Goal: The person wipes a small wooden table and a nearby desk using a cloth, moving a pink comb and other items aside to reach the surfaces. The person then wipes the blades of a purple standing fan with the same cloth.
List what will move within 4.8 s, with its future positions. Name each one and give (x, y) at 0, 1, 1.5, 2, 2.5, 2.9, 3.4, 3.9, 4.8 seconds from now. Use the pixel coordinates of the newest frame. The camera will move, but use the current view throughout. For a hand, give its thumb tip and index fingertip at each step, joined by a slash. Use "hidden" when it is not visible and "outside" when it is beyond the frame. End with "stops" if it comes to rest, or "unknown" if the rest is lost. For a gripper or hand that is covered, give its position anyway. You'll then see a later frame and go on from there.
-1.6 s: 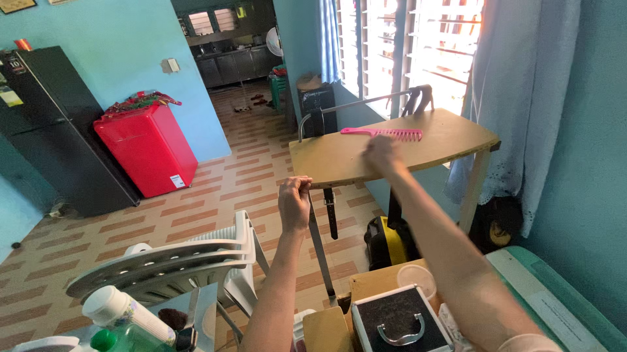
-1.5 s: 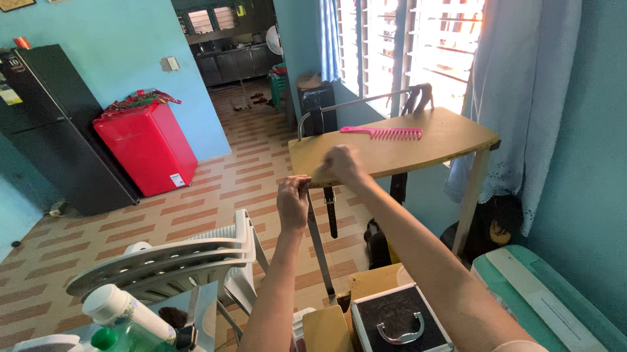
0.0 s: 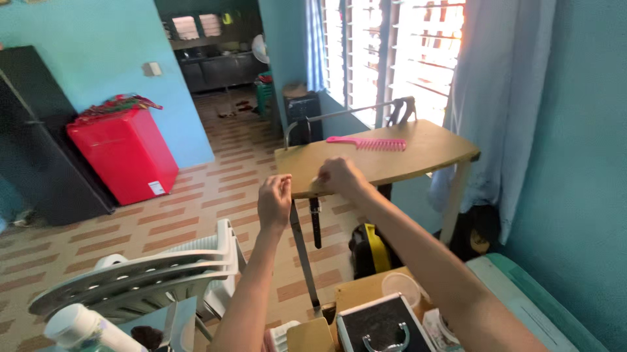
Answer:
small wadded cloth: (319, 180) (300, 161) (313, 158) (325, 155) (288, 146) hidden hidden hidden (363, 172)
right hand: (321, 180)/(323, 174) (301, 166)/(303, 161) (320, 168)/(321, 165) (321, 155)/(327, 153) (289, 148)/(290, 144) (271, 165)/(272, 162) (302, 153)/(306, 149) (300, 170)/(299, 169) (363, 173)/(362, 172)

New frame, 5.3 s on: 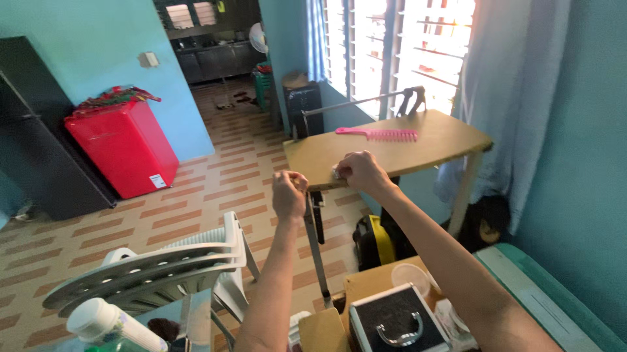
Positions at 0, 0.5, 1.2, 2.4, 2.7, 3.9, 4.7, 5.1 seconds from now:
pink wide-tooth comb: (377, 134) (377, 134) (377, 134) (377, 134) (377, 134) (381, 130) (341, 147) (327, 149)
small wadded cloth: (337, 172) (290, 147) (330, 159) hidden hidden (412, 151) (413, 146) (366, 154)
left hand: (303, 176)/(296, 177) (301, 178)/(296, 175) (305, 176)/(299, 177) (305, 184)/(304, 178) (306, 184)/(304, 179) (392, 132)/(399, 127) (355, 158)/(344, 144) (349, 157)/(323, 145)
right hand: (338, 174)/(336, 169) (290, 146)/(287, 145) (337, 159)/(340, 156) (324, 172)/(322, 177) (359, 173)/(357, 171) (420, 151)/(418, 149) (415, 146)/(413, 144) (369, 153)/(369, 153)

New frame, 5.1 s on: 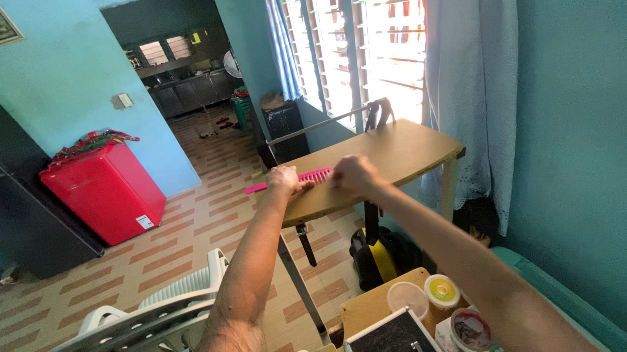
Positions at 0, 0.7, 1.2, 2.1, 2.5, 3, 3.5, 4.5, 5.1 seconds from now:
small wadded cloth: (334, 180) (361, 160) hidden hidden (369, 127) (370, 136) (371, 148) (444, 134) (447, 131)
left hand: (317, 185)/(289, 176) (305, 181)/(283, 176) (312, 178)/(283, 174) (344, 158)/(339, 158) (352, 153)/(348, 153) (358, 152)/(349, 153) (357, 152)/(351, 154) (363, 149)/(356, 153) (362, 148)/(356, 153)
right hand: (337, 179)/(337, 179) (347, 165)/(347, 163) (365, 143)/(369, 134) (390, 121)/(390, 122) (376, 125)/(374, 125) (385, 122)/(385, 122) (374, 144)/(376, 141) (443, 139)/(441, 137) (439, 134)/(438, 135)

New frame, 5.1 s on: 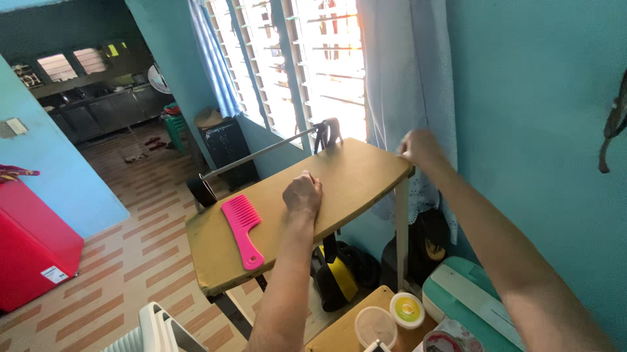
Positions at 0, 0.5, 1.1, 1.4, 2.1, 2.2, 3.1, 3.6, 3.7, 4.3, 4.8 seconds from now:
small wadded cloth: (402, 152) (402, 153) (323, 156) hidden hidden hidden (332, 179) (333, 167) (340, 166) (382, 154) (394, 163)
left hand: (317, 177)/(311, 183) (317, 175)/(312, 180) (293, 173)/(293, 181) (290, 172)/(290, 179) (308, 172)/(306, 180) (309, 172)/(307, 179) (305, 167)/(304, 174) (309, 172)/(308, 178) (310, 172)/(308, 178) (311, 172)/(309, 179) (326, 186)/(319, 187)
right hand: (394, 155)/(393, 156) (398, 158)/(396, 157) (324, 160)/(331, 158) (321, 152)/(322, 154) (328, 142)/(329, 143) (330, 141)/(331, 142) (339, 178)/(335, 177) (341, 172)/(339, 172) (366, 154)/(365, 155) (376, 160)/(374, 161) (391, 169)/(388, 167)

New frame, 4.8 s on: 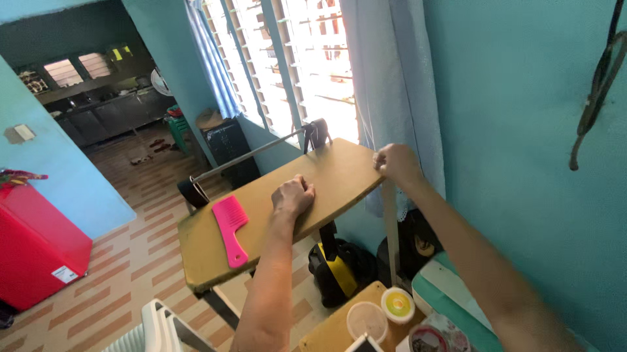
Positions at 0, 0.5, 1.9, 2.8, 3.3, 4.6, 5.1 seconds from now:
small wadded cloth: (377, 161) (376, 176) hidden hidden hidden (342, 136) (347, 143)
right hand: (375, 168)/(372, 166) (379, 180)/(371, 178) (358, 135)/(360, 135) (351, 147)/(355, 147) (307, 158)/(309, 155) (348, 136)/(344, 135) (339, 160)/(343, 157)

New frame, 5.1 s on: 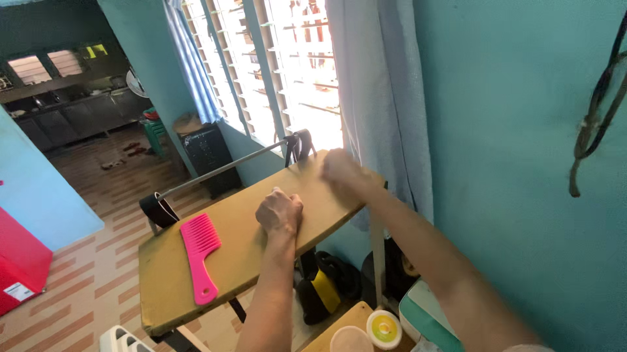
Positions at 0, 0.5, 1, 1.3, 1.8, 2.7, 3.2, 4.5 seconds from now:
small wadded cloth: (333, 155) (338, 164) (349, 156) (313, 188) (321, 190) (312, 208) (393, 175) (303, 167)
right hand: (324, 173)/(328, 170) (334, 167)/(338, 167) (341, 159)/(345, 159) (322, 183)/(319, 183) (327, 189)/(328, 186) (314, 206)/(315, 202) (390, 182)/(386, 176) (308, 164)/(310, 164)

